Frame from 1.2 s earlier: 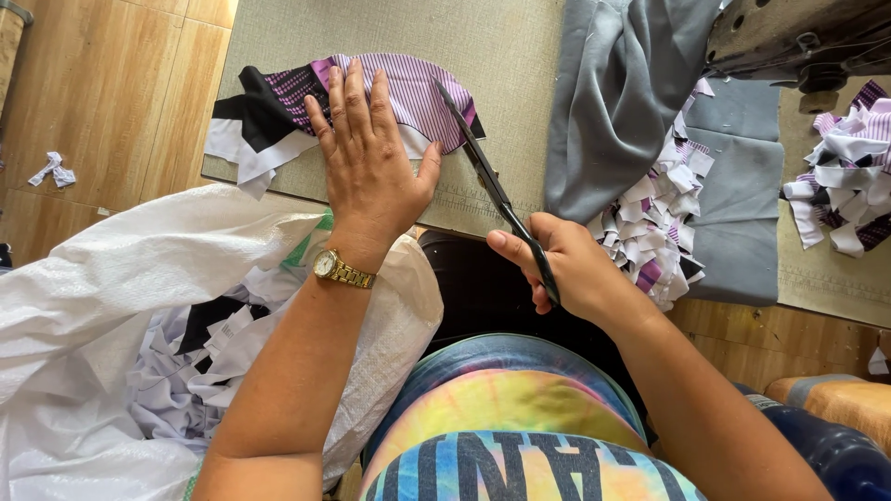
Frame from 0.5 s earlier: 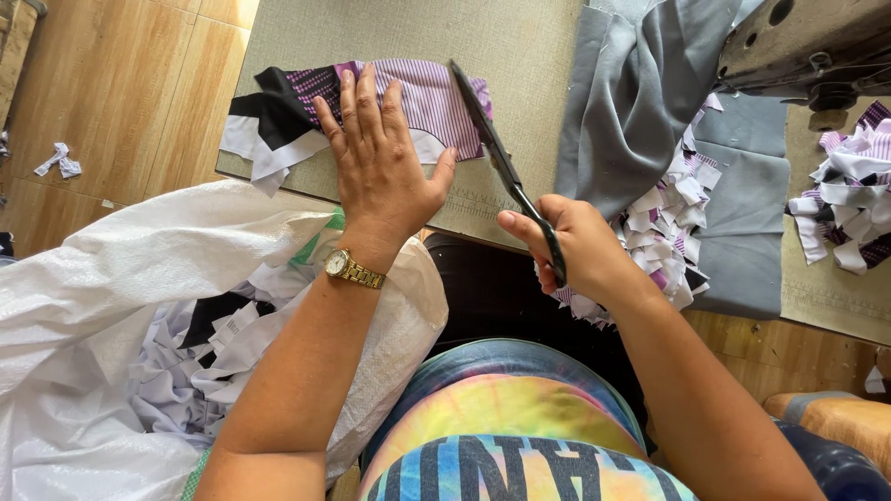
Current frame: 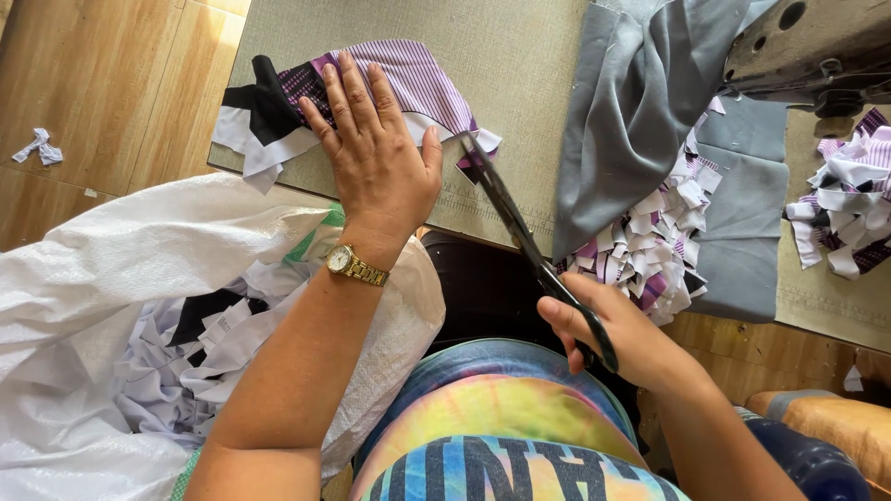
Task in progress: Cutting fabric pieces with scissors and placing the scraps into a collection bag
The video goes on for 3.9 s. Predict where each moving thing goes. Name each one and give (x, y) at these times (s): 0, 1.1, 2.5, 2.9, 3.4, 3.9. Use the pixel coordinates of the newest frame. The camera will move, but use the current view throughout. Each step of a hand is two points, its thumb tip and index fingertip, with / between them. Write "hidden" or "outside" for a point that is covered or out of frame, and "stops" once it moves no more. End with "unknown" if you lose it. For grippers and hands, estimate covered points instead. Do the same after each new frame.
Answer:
black scissors: (526, 244) (478, 177) (463, 140) (493, 134) (564, 170) (603, 169)
narrow purple striped fabric strip: hidden hidden (464, 61) (464, 61) (464, 61) (544, 100)
left hand: (435, 129)/(372, 63) (433, 137)/(370, 64) (431, 145)/(371, 66) (426, 139)/(383, 72) (471, 164)/(455, 82) (513, 108)/(525, 108)
right hand: (540, 300)/(566, 325) (473, 228)/(508, 255) (451, 185)/(487, 207) (486, 169)/(515, 198) (566, 209)/(589, 238) (602, 203)/(609, 232)

